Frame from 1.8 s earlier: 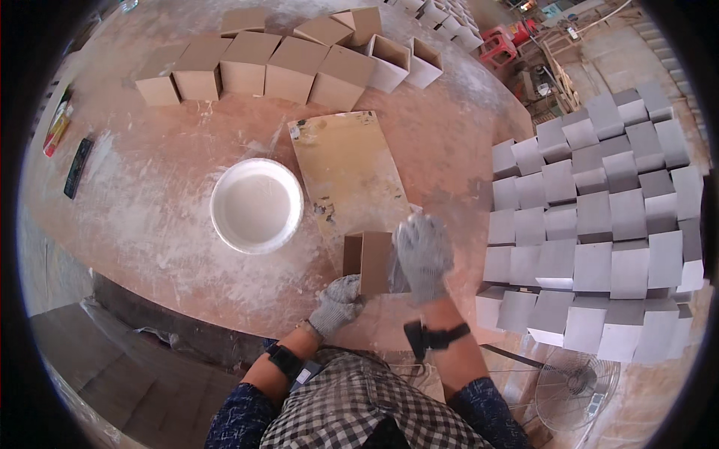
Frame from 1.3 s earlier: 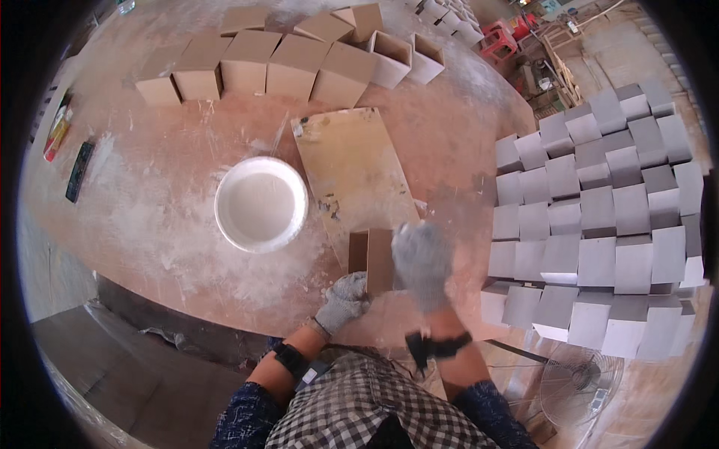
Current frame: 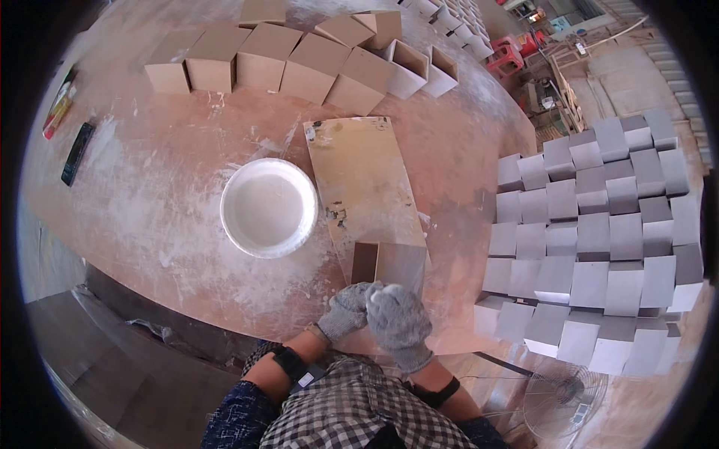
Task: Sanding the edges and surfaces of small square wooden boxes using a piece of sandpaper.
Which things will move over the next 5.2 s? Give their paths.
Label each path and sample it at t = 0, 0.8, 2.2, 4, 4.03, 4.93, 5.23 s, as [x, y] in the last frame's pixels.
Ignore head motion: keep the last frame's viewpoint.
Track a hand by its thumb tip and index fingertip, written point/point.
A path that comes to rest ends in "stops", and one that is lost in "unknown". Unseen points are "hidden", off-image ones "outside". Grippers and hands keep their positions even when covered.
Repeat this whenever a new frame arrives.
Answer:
small square open wooden box: [389, 267] [388, 262] [386, 274] [391, 271] [392, 271] [402, 278] [396, 279]
gray sanding cloth wad: [377, 294] [377, 274] [414, 293] [434, 330] [435, 332] [428, 327] [426, 325]
left hand: [374, 308]/[382, 295] [375, 310]/[378, 291] [364, 312]/[377, 294] [371, 308]/[375, 281] [367, 300]/[372, 275] [395, 267]/[397, 259] [395, 247]/[397, 249]
right hand: [367, 283]/[372, 275] [391, 274]/[393, 276] [415, 278]/[418, 275] [431, 330]/[442, 323] [434, 331]/[445, 323] [444, 330]/[445, 323] [439, 329]/[442, 323]

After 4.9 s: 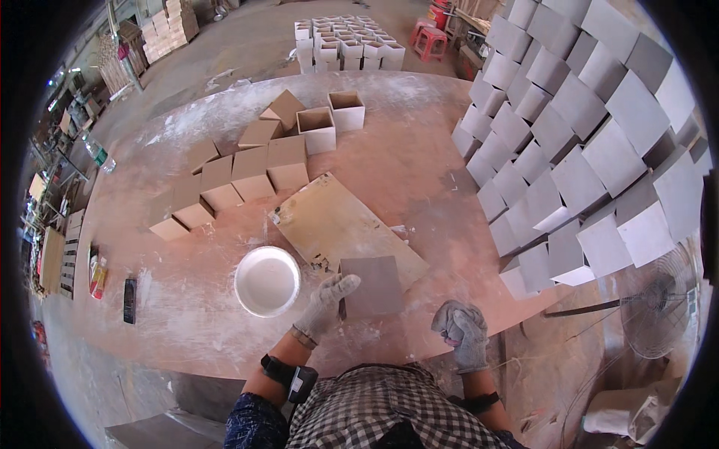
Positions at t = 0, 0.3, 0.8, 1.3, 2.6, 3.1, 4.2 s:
small square open wooden box: [372, 286] [371, 289] [378, 274] [377, 280] [352, 293] [359, 283] [283, 373]
gray sanding cloth wad: [444, 318] [440, 316] [386, 298] [428, 263] [449, 305] [419, 303] [288, 279]
left hand: [356, 280]/[364, 274] [351, 266]/[362, 266] [363, 276]/[374, 273] [363, 282]/[373, 273] [325, 273]/[339, 272] [350, 316]/[353, 302] [308, 397]/[306, 391]
right hand: [459, 313]/[461, 307] [454, 314]/[458, 308] [399, 302]/[395, 299] [431, 272]/[440, 264] [455, 303]/[462, 296] [438, 298]/[434, 291] [291, 282]/[291, 279]

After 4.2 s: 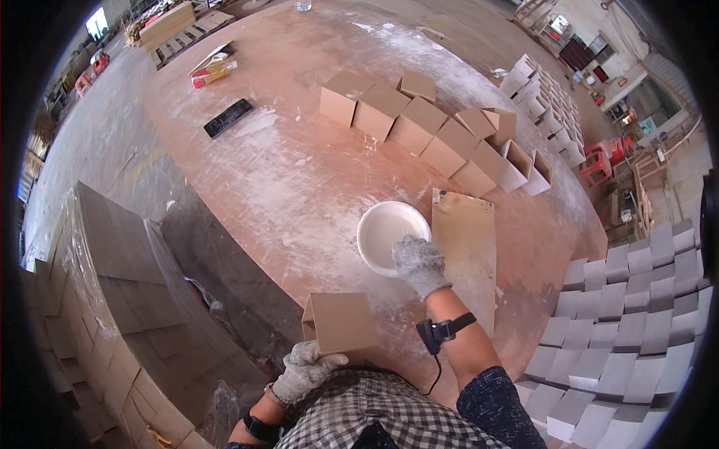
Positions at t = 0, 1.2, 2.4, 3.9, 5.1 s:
small square open wooden box: [339, 322] [373, 293] [443, 340] [439, 335] [443, 331]
gray sanding cloth wad: [402, 249] [407, 291] [471, 330] [455, 332] [453, 347]
left hand: [343, 360]/[342, 352] [368, 339]/[382, 325] [434, 375]/[438, 362] [434, 374]/[441, 362] [432, 375]/[443, 367]
right hand: [403, 255]/[402, 250] [409, 304]/[412, 291] [467, 344]/[470, 345] [454, 335]/[457, 336] [446, 352]/[445, 345]

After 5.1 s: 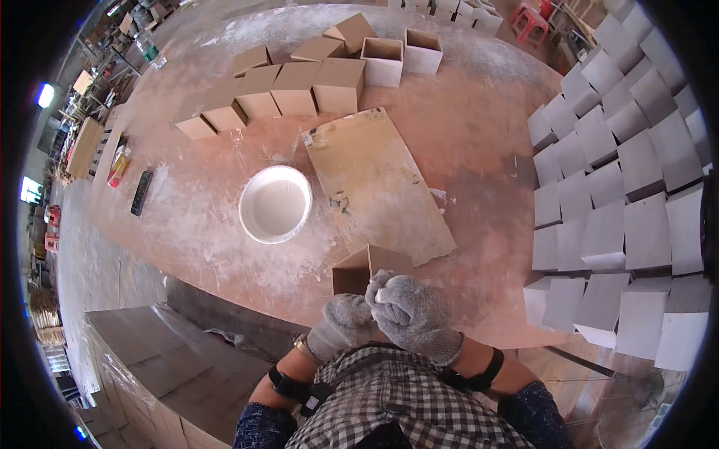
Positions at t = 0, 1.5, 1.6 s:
small square open wooden box: [368, 271] [293, 298] [295, 299]
gray sanding cloth wad: [379, 285] [305, 272] [307, 270]
left hand: [382, 324]/[388, 310] [316, 330]/[310, 319] [318, 331]/[311, 319]
right hand: [371, 295]/[367, 286] [313, 288]/[311, 281] [314, 283]/[312, 276]

